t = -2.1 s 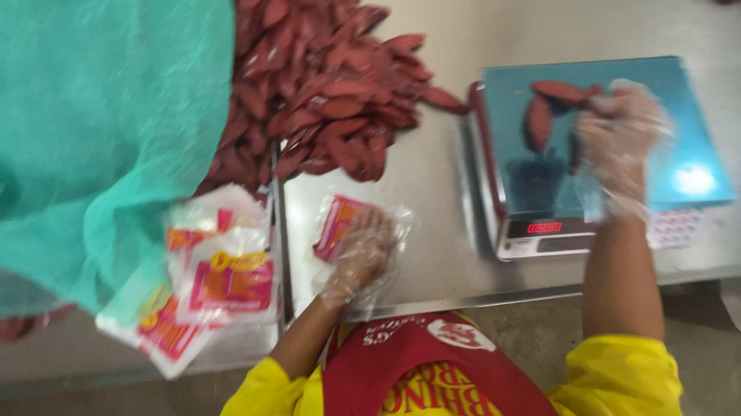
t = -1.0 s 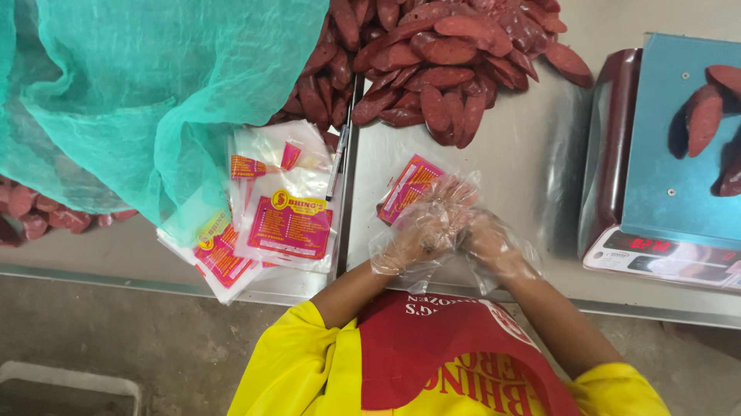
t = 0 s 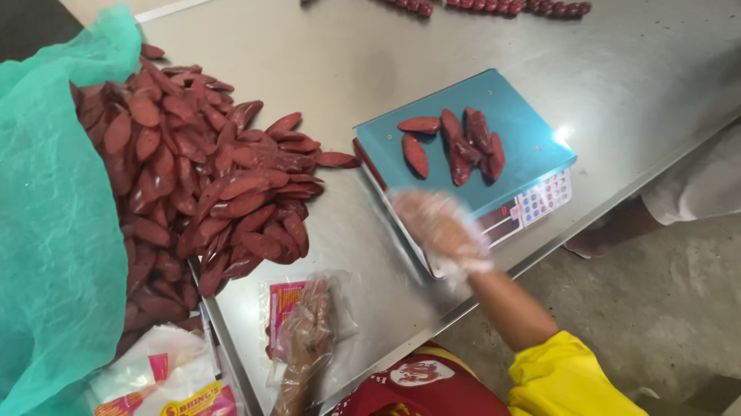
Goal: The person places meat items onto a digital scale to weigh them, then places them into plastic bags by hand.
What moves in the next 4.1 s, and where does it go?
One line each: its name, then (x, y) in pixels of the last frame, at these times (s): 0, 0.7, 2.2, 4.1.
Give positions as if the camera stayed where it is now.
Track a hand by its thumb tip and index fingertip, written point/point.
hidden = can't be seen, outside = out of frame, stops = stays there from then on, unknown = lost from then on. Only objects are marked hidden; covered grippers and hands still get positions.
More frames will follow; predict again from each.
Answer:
red meat slice: (494, 156) (492, 140) hidden hidden
left hand: (322, 307)/(314, 278) (323, 312)/(317, 277) (316, 303)/(313, 282) (322, 311)/(297, 281)
right hand: (411, 212)/(406, 198) (480, 128)/(490, 116) (336, 321)/(333, 310) (441, 215)/(433, 191)

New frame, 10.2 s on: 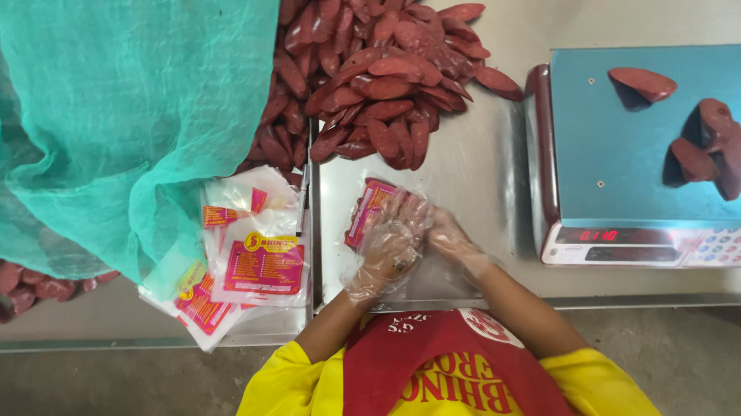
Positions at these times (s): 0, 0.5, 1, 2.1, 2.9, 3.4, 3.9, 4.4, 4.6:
printed plastic bag: (384, 217) (386, 218) (388, 211) (395, 221) (389, 217) (399, 220) (392, 217) (388, 220) (385, 223)
red meat slice: (717, 120) (717, 120) (717, 120) (717, 120) (717, 120) (568, 190) (462, 239) hidden hidden
left hand: (422, 233)/(421, 201) (425, 243)/(394, 201) (429, 237)/(407, 202) (441, 239)/(422, 196) (427, 231)/(418, 203) (438, 230)/(418, 190) (426, 222)/(417, 196) (422, 230)/(420, 200) (412, 239)/(413, 204)
right hand: (415, 224)/(406, 222) (672, 115)/(683, 108) (640, 186)/(655, 169) (604, 177)/(614, 177) (421, 230)/(412, 219) (726, 108)/outside (459, 241)/(457, 223) (426, 199)/(429, 187) (472, 161)/(465, 157)

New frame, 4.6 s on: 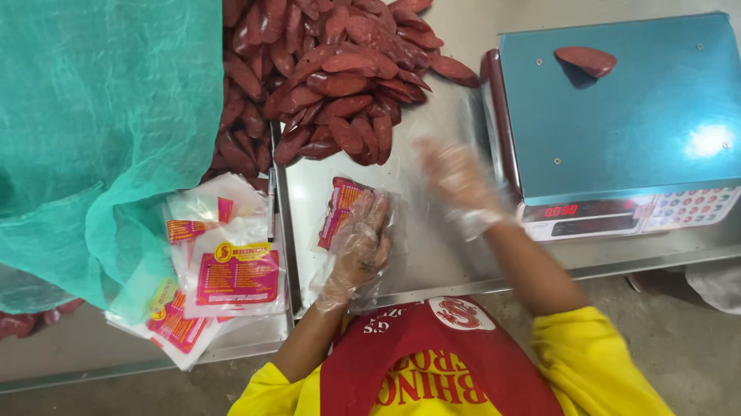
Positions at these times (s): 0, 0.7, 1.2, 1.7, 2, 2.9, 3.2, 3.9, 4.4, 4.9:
printed plastic bag: (353, 216) (363, 203) (361, 203) (354, 206) (354, 206) (357, 206) (364, 202) (475, 277) outside outside
red meat slice: (585, 60) (433, 219) hidden hidden hidden hidden hidden hidden hidden hidden
left hand: (381, 231)/(380, 196) (394, 220)/(374, 189) (395, 229)/(385, 196) (399, 233)/(390, 202) (396, 233)/(391, 206) (399, 212)/(395, 178) (409, 202)/(395, 163) (460, 242)/(464, 234) outside outside
right hand: (436, 150)/(430, 147) (451, 214)/(450, 200) (403, 226)/(399, 220) (376, 242)/(372, 232) (372, 241)/(366, 229) (398, 264)/(388, 245) (375, 264)/(375, 250) (487, 336)/(492, 332) outside outside

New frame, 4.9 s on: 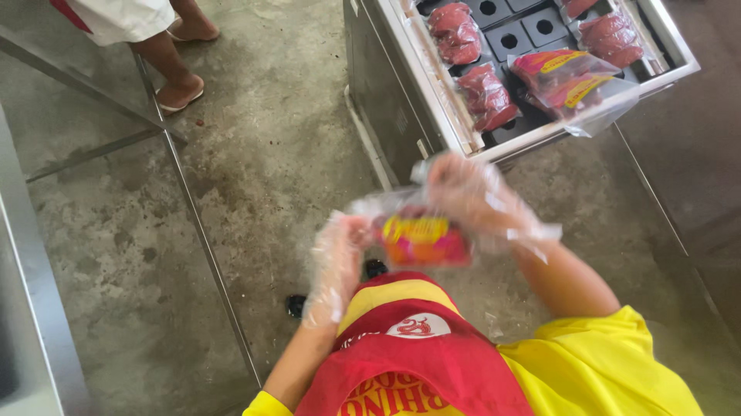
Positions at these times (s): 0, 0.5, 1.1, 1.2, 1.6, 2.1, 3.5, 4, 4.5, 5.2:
printed plastic bag: (419, 233) (521, 63) hidden hidden hidden hidden hidden hidden hidden hidden
left hand: (349, 225)/(363, 225) (236, 348)/(236, 336) (201, 413)/(230, 397) outside outside outside outside outside outside outside
right hand: (430, 195)/(436, 180) (516, 61)/(513, 55) (244, 342)/(244, 342) (213, 376)/(215, 371) outside outside outside outside outside outside

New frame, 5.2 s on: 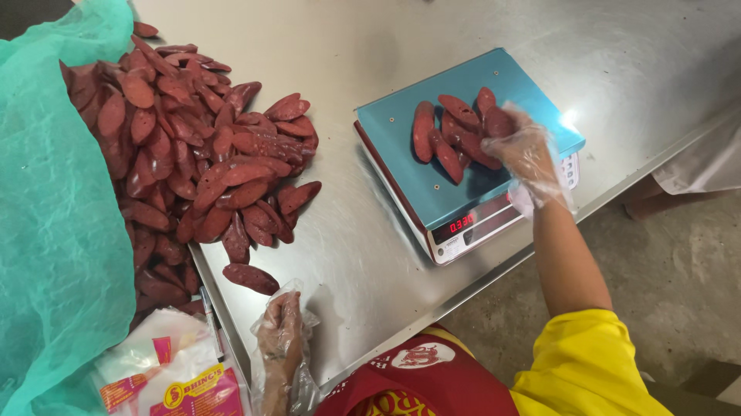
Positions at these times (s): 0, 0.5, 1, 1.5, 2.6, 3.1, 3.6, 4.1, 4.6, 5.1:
red meat slice: (498, 121) (349, 249) (349, 249) (337, 258) hidden hidden hidden hidden hidden hidden
green mesh cloth: (60, 214) (60, 214) (60, 214) (60, 214) (60, 214) (60, 214) outside outside stops
left hand: (295, 300)/(299, 300) (300, 305)/(299, 301) (330, 295)/(329, 289) (351, 277)/(348, 244) (291, 239)/(276, 208) (158, 257)/(148, 255) (3, 314)/outside (159, 279)/(159, 281) (184, 264)/(171, 268) (401, 190)/(393, 169)
right hand: (485, 145)/(502, 106) (509, 138)/(517, 124) (522, 141)/(533, 130) (501, 204)/(500, 197) (368, 314)/(361, 299) (367, 303)/(362, 287) (368, 296)/(363, 285) (366, 290)/(361, 281) (363, 293)/(359, 285) (358, 301)/(354, 286)

